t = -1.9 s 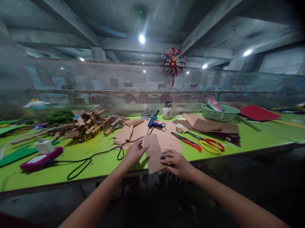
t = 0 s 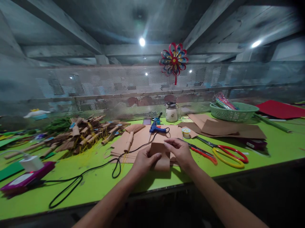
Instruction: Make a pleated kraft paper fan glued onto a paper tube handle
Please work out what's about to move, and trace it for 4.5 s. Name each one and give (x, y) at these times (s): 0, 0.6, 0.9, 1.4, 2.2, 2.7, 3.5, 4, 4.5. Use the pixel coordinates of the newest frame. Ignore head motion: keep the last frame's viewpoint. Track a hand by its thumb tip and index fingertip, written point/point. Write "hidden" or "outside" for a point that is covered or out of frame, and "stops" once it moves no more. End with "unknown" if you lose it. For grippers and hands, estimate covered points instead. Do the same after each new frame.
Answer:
small kraft paper piece: (161, 156) (160, 159) (160, 156) (156, 166) stops
left hand: (162, 156)/(162, 149) (162, 157)/(162, 152) (162, 158)/(161, 153) (150, 162)/(151, 157) (158, 181)/(159, 182) (159, 182)/(157, 185) (156, 187)/(160, 180) (154, 186)/(157, 184) (150, 183)/(154, 181)
right hand: (165, 145)/(164, 142) (159, 147)/(160, 150) (160, 145)/(161, 147) (154, 154)/(158, 157) (156, 155)/(156, 155) (158, 153)/(157, 152) (160, 193)/(156, 180) (162, 193)/(157, 179) (170, 195)/(166, 179)

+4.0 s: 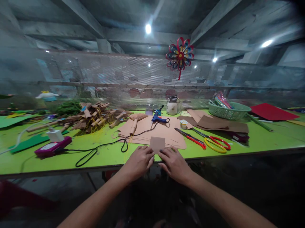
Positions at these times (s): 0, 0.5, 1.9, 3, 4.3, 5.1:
red-handled scissors: (191, 138) (191, 138) (188, 135) (175, 157) (174, 161) (177, 162)
left hand: (154, 158)/(157, 158) (152, 156)/(154, 156) (158, 143)/(156, 139) (156, 141)/(155, 139) (156, 150)/(159, 147) (158, 152)/(160, 146)
right hand: (160, 164)/(157, 155) (166, 165)/(164, 155) (184, 137)/(185, 134) (181, 158)/(174, 154) (182, 162)/(177, 161) (184, 163)/(178, 160)

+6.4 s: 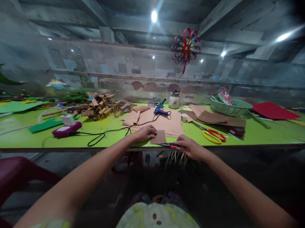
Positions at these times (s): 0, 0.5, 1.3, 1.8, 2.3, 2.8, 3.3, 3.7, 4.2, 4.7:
small kraft paper piece: (159, 137) (158, 137) (159, 137) (158, 135) (154, 131) (159, 117) (159, 122) (157, 120) (158, 122) (159, 122)
red-handled scissors: (171, 146) (168, 146) (174, 139) (186, 125) (192, 128) stops
left hand: (156, 137)/(157, 136) (156, 137)/(157, 136) (156, 137)/(157, 136) (156, 137)/(156, 131) (149, 126)/(148, 128) (154, 114)/(150, 119) unknown
right hand: (177, 148)/(173, 146) (173, 148)/(169, 146) (178, 141)/(173, 138) (186, 128)/(185, 125) (157, 126)/(159, 130) (164, 109)/(166, 115) (162, 116)/(160, 115) (161, 117)/(162, 119) (162, 115)/(161, 116) (163, 116)/(163, 114)

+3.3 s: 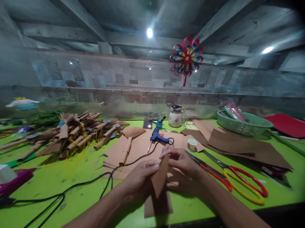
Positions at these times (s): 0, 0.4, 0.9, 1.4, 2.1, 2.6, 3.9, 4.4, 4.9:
small kraft paper piece: (161, 175) (156, 167) (158, 167) (161, 167) (162, 172) (160, 175) stops
right hand: (165, 162)/(162, 157) (164, 161)/(165, 161) (164, 156)/(164, 154) (166, 156)/(166, 152) (167, 160)/(166, 157) (163, 163)/(161, 160) (161, 159)/(163, 160) stops

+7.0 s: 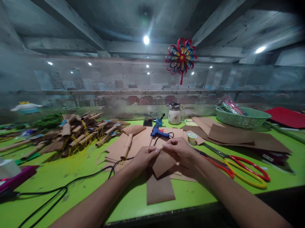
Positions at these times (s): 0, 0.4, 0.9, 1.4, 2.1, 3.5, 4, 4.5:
small kraft paper piece: (163, 163) (166, 159) (166, 156) (165, 152) (163, 177) stops
left hand: (162, 151)/(161, 157) (163, 153)/(164, 159) (157, 150)/(154, 151) (156, 149)/(158, 151) (161, 192)/(163, 194) (156, 187)/(155, 188) stops
right hand: (164, 145)/(166, 147) (167, 142)/(170, 146) (170, 140)/(168, 145) (170, 146)/(169, 151) (171, 189)/(172, 195) (173, 185)/(172, 188) (173, 188)/(176, 190) (174, 184)/(175, 188)

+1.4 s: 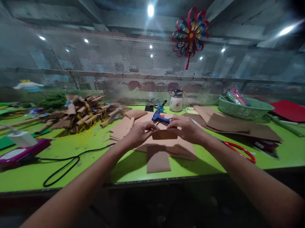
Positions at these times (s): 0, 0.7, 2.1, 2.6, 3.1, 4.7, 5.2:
small kraft paper piece: (164, 133) (160, 154) stops
left hand: (156, 131)/(158, 132) (159, 164)/(160, 166) (154, 161)/(153, 162) (155, 161)/(153, 162) (155, 161)/(152, 161) (156, 165)/(160, 163) (155, 167)/(161, 163)
right hand: (169, 128)/(168, 132) (167, 163)/(167, 167) (169, 161)/(168, 162) (168, 162)/(171, 164) (170, 159)/(171, 163) (173, 160)/(172, 163) (171, 160)/(169, 161)

